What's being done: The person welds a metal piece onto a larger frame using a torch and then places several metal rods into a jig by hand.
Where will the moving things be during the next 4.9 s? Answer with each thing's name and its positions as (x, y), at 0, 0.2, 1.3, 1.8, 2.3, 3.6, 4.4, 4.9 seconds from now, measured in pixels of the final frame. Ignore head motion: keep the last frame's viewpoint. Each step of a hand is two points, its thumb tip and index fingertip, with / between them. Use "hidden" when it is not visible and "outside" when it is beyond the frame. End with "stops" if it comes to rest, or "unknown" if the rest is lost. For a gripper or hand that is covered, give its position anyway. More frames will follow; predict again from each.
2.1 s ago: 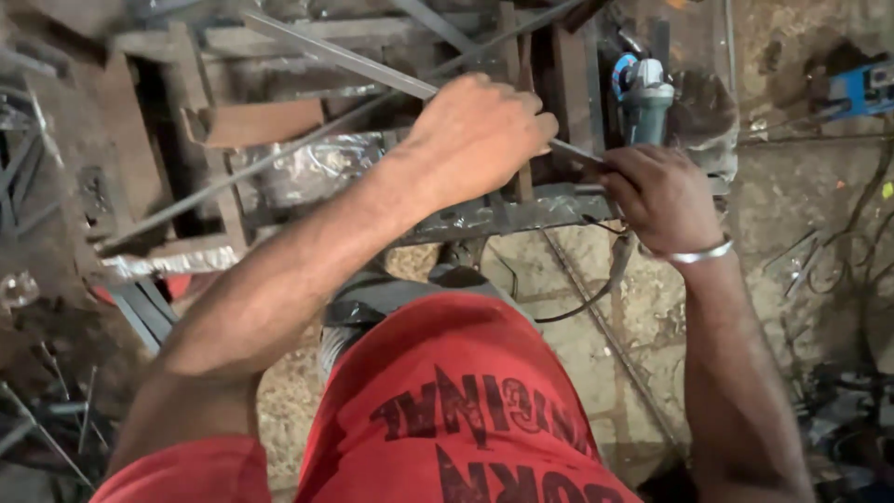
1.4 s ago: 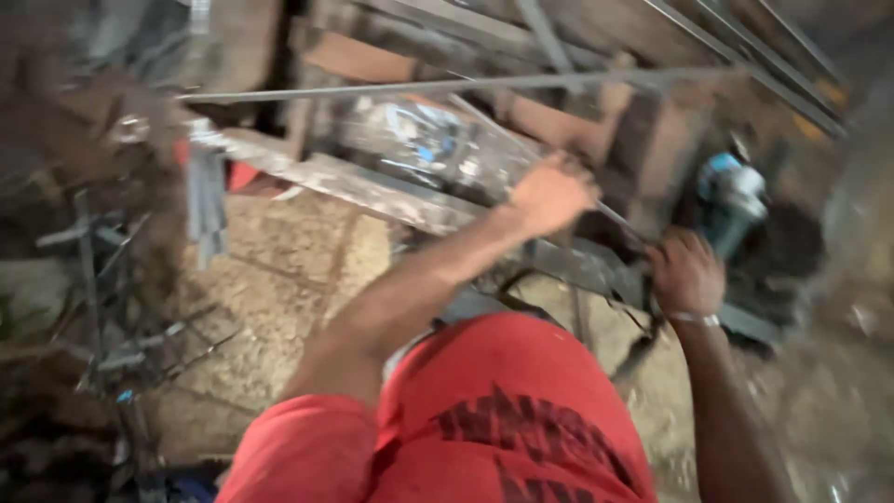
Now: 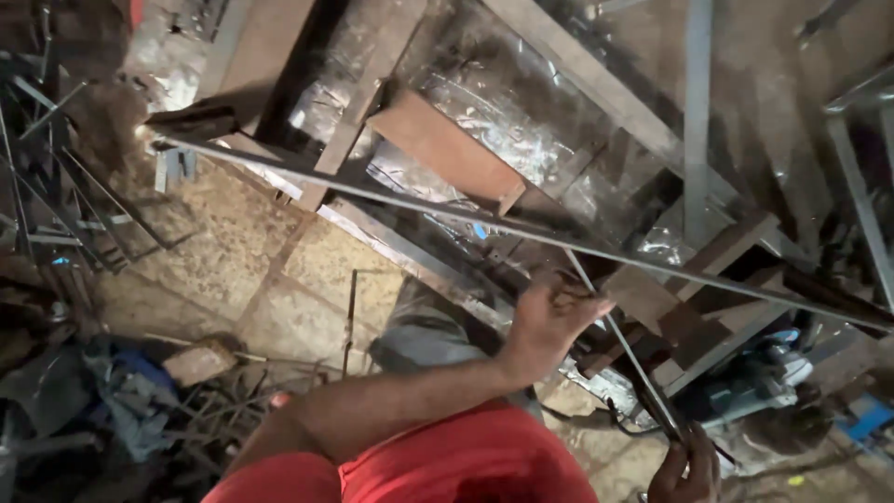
short square metal rod: (626, 347) (621, 346) (615, 336) (621, 347) (609, 328) (621, 329) stops
left hand: (601, 305)/(594, 298) (605, 303)/(598, 299) (610, 320)/(597, 302) (610, 324)/(596, 312) (602, 318)/(592, 293) (601, 266)/(583, 265) (596, 270)/(582, 270) (594, 268)/(579, 272)

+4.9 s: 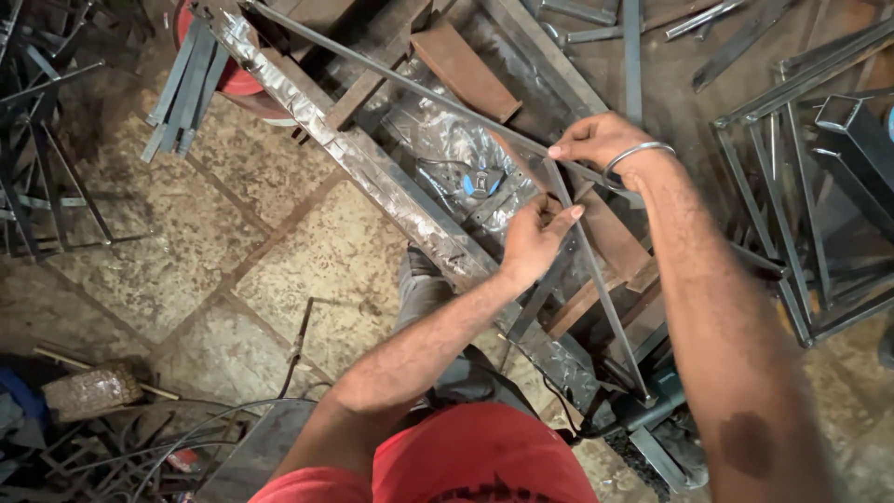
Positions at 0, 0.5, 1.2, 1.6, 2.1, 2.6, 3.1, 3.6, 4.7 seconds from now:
short square metal rod: (598, 279) (599, 279) hidden hidden (610, 301) (603, 284) (601, 269) (602, 273) (618, 287)
left hand: (579, 210)/(561, 221) (572, 215)/(562, 216) (577, 213)/(575, 206) (580, 210)/(574, 201) (573, 208)/(573, 205) (576, 216)/(569, 205) (588, 205)/(567, 217) (593, 212)/(568, 224) (595, 212)/(578, 224)
right hand: (552, 155)/(559, 154) (548, 176)/(561, 151) (518, 198)/(568, 144) (523, 200)/(571, 145) (536, 207)/(569, 149) (540, 206)/(564, 144) (571, 150)/(585, 133) (569, 156)/(578, 157) (561, 162)/(569, 164)

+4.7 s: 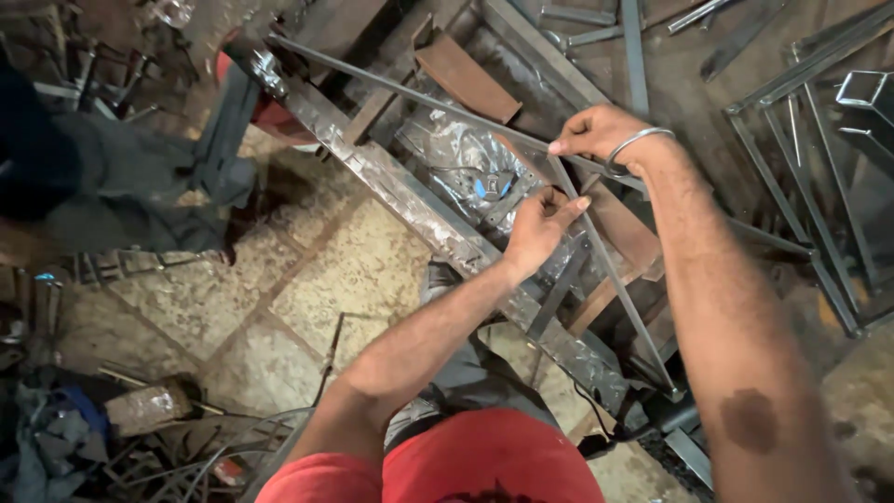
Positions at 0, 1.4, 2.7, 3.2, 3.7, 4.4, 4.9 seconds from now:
short square metal rod: (612, 274) (584, 300) (608, 287) (609, 290) (593, 290) (590, 276) (593, 279)
welding torch: hidden hidden hidden (705, 443) (633, 351) (608, 312) (604, 311)
left hand: (585, 202)/(570, 214) (566, 242)/(553, 244) (575, 222)/(569, 224) (585, 226)/(570, 235) (585, 227)/(570, 236) (584, 234)/(567, 243) (585, 239)/(574, 243)
right hand: (550, 155)/(560, 157) (637, 495)/(639, 498) unknown

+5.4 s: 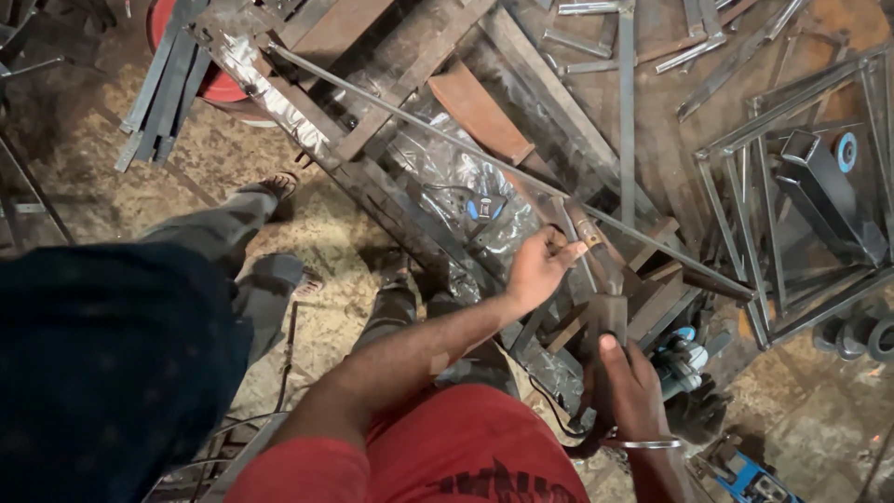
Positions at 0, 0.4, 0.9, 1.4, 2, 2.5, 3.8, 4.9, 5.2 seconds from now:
short square metal rod: (591, 282) (586, 280) (585, 280) (586, 283) (588, 283) (593, 283) (596, 250) (577, 220) (577, 221)
welding torch: (606, 312) (604, 309) (602, 310) (603, 314) (609, 315) (611, 312) (625, 345) (595, 342) (581, 341)
left hand: (583, 246)/(566, 253) (582, 249)/(565, 254) (581, 251)/(567, 253) (584, 252)/(573, 251) (589, 250)/(571, 249) (592, 247)/(573, 250) (593, 214)/(567, 213) (571, 182)/(553, 189) (569, 183)/(559, 194)
right hand: (610, 338)/(593, 351) (605, 333)/(589, 344) (603, 334)/(586, 341) (603, 339)/(583, 340) (612, 340)/(591, 353) (612, 335)/(593, 350) (620, 371)/(603, 361) (589, 376)/(567, 373) (578, 363)/(557, 366)

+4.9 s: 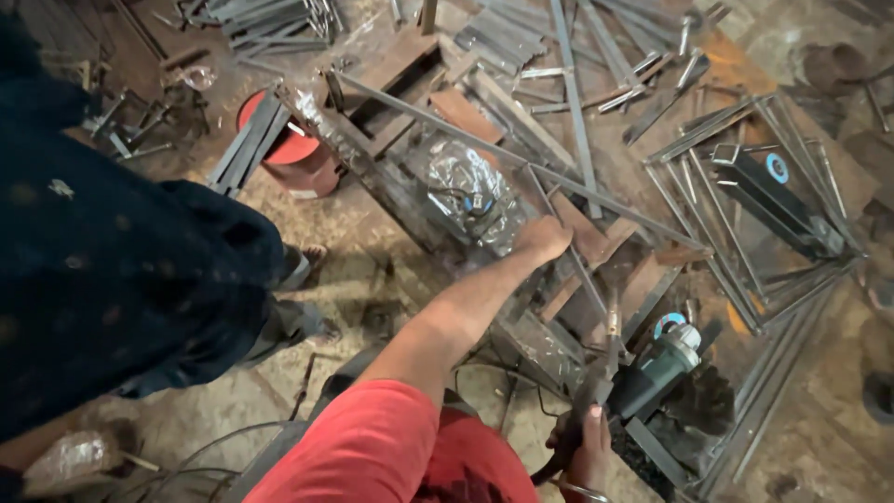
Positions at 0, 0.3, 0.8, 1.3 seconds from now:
short square metal rod: (577, 261) (576, 262) (646, 268) (646, 268)
welding torch: (601, 374) (586, 372) (577, 308) (553, 284)
left hand: (569, 226)/(554, 235) (567, 227)/(559, 238) (563, 250)/(541, 257) (508, 207)/(515, 218)
right hand: (597, 408)/(575, 408) (585, 394)/(565, 399) (564, 328)/(564, 332) (547, 300)/(540, 307)

